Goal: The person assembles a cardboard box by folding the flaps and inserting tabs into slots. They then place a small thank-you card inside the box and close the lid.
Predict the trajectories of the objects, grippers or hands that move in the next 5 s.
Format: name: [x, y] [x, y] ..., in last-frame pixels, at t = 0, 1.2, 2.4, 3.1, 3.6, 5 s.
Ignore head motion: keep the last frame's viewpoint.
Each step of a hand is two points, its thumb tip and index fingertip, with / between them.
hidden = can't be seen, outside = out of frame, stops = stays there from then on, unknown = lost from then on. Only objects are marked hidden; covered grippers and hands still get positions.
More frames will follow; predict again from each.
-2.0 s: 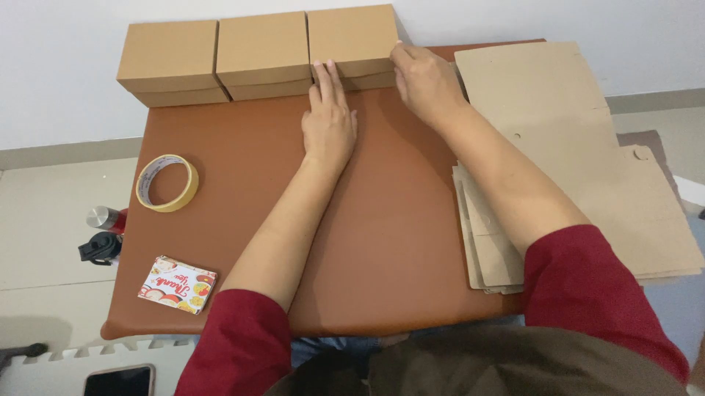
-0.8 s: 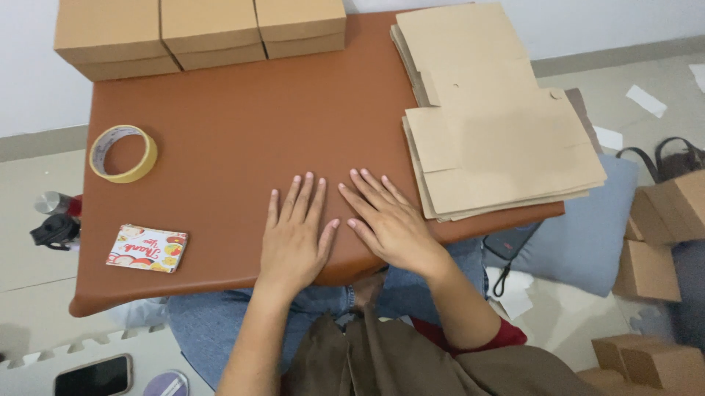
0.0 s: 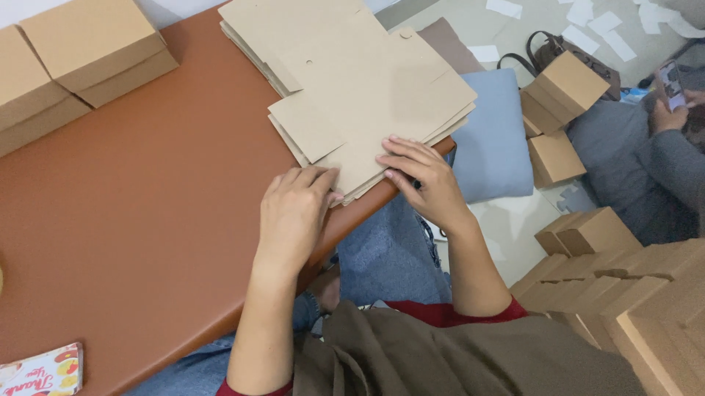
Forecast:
die-cut brown cardboard box blank: [350, 75] [354, 83] [180, 214] [180, 210] [185, 209] [198, 213]
left hand: [339, 199]/[337, 177] [335, 178]/[343, 177] [120, 355]/[111, 353] [118, 326]/[116, 283] [160, 312]/[146, 279] [213, 277]/[145, 264]
right hand: [386, 172]/[378, 160] [401, 149]/[385, 145] [270, 230]/[261, 229] [213, 344]/[190, 292] [240, 319]/[213, 283] [249, 259]/[250, 191]

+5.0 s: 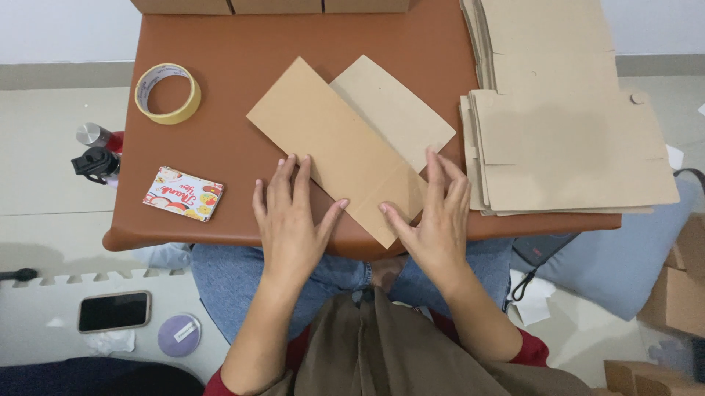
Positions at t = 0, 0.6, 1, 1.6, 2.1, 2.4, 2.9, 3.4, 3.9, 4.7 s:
die-cut brown cardboard box blank: [352, 143] [355, 148] [336, 155] [322, 159] [328, 159] [324, 158] [333, 154] [370, 146] [358, 153] [345, 158]
left hand: [348, 202]/[308, 158] [287, 148]/[238, 110] [346, 172]/[316, 134] [341, 174]/[331, 137] [341, 176]/[330, 138] [341, 175]/[333, 139] [365, 187]/[344, 163] [300, 194]/[302, 164] [340, 202]/[311, 146] [335, 202]/[349, 171]
right hand: [383, 206]/[429, 152] [382, 211]/[396, 175] [363, 232]/[367, 202] [360, 193]/[371, 152] [340, 127]/[355, 96] [386, 236]/[395, 194] [415, 174]/[400, 164] [480, 134]/[473, 115] [373, 192]/[354, 173] [389, 145]/[385, 123]

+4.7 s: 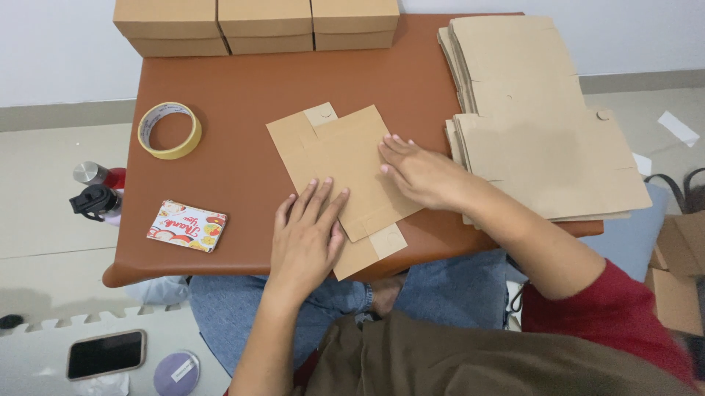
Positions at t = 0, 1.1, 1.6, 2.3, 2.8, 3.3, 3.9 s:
die-cut brown cardboard box blank: [344, 181] [345, 167] [339, 142] [344, 143] [344, 152] stops
left hand: [337, 224]/[348, 193] [342, 237]/[337, 192] [349, 215]/[359, 177] [333, 225]/[345, 215] [366, 263]/[362, 235] [373, 247]/[363, 194] [373, 241]/[374, 217]
right hand: [385, 167]/[378, 147] [422, 146]/[434, 153] [386, 79]/[385, 66] [444, 208]/[435, 205] [438, 242]/[426, 238] [392, 281]/[392, 250] [397, 237]/[379, 209]

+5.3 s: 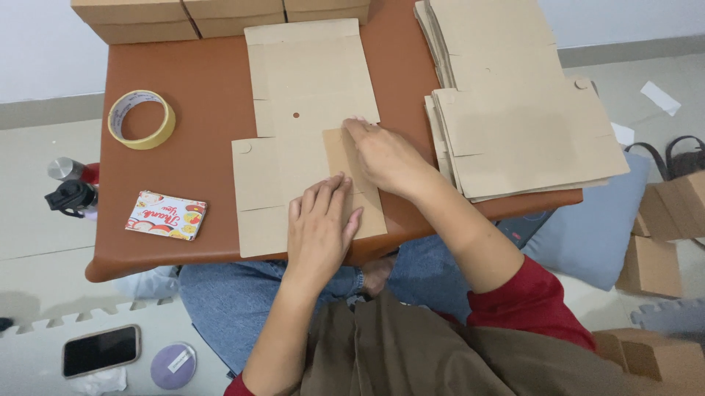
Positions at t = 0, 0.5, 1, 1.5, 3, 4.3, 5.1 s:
die-cut brown cardboard box blank: [317, 136] [313, 133] [315, 134] [314, 133] [318, 133] [316, 153] [318, 153]
left hand: [361, 209]/[350, 182] [305, 223]/[276, 200] [310, 242]/[285, 221] [321, 238]/[310, 200] [326, 172]/[312, 138] [348, 198]/[338, 164] [308, 183]/[261, 146]
right hand: [365, 146]/[347, 126] [360, 226]/[354, 189] [360, 228]/[354, 188] [358, 226]/[348, 191] [359, 229]/[350, 197] [330, 152]/[339, 121] [335, 201]/[317, 177]

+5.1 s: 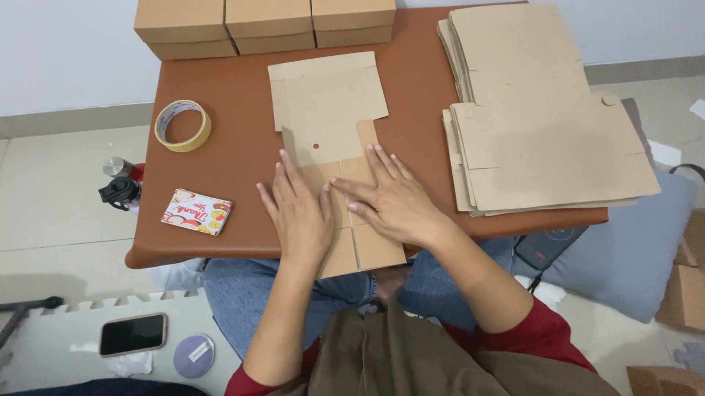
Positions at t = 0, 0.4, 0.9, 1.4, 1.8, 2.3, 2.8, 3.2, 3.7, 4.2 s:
die-cut brown cardboard box blank: [335, 161] [337, 161] [336, 160] [336, 159] [339, 160] [343, 159] [341, 146] [260, 150] [260, 157] [271, 161]
left hand: [325, 188]/[283, 153] [328, 175]/[313, 147] [303, 146]/[271, 109] [316, 144]/[303, 110] [330, 110]/[306, 91] [302, 81]/[299, 68] [259, 66]/[248, 48] [132, 141]/[118, 128] [277, 185]/[262, 154] [332, 217]/[335, 216]
right hand: [348, 206]/[333, 183] [350, 207]/[336, 185] [364, 146]/[350, 124] [356, 142]/[355, 113] [334, 101]/[346, 86] [342, 90]/[349, 58] [368, 60]/[343, 39] [291, 63]/[284, 30] [389, 209]/[385, 186] [379, 193]/[381, 191]

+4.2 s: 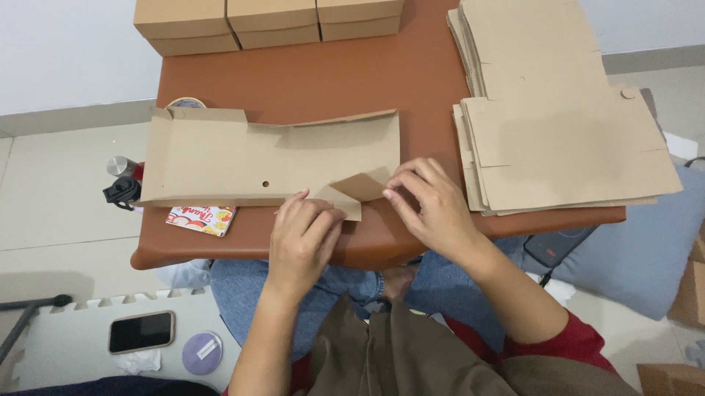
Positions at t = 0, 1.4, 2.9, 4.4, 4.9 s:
die-cut brown cardboard box blank: [275, 160] [274, 157] [309, 150] [356, 148] [355, 144]
left hand: [338, 216]/[342, 216] [352, 195]/[354, 203] [363, 205]/[376, 213] [341, 206]/[337, 211] [340, 204]/[333, 212]
right hand: [388, 191]/[389, 190] [358, 181]/[367, 184] [395, 127]/[383, 132] [365, 230]/[365, 229] [351, 225]/[358, 230]

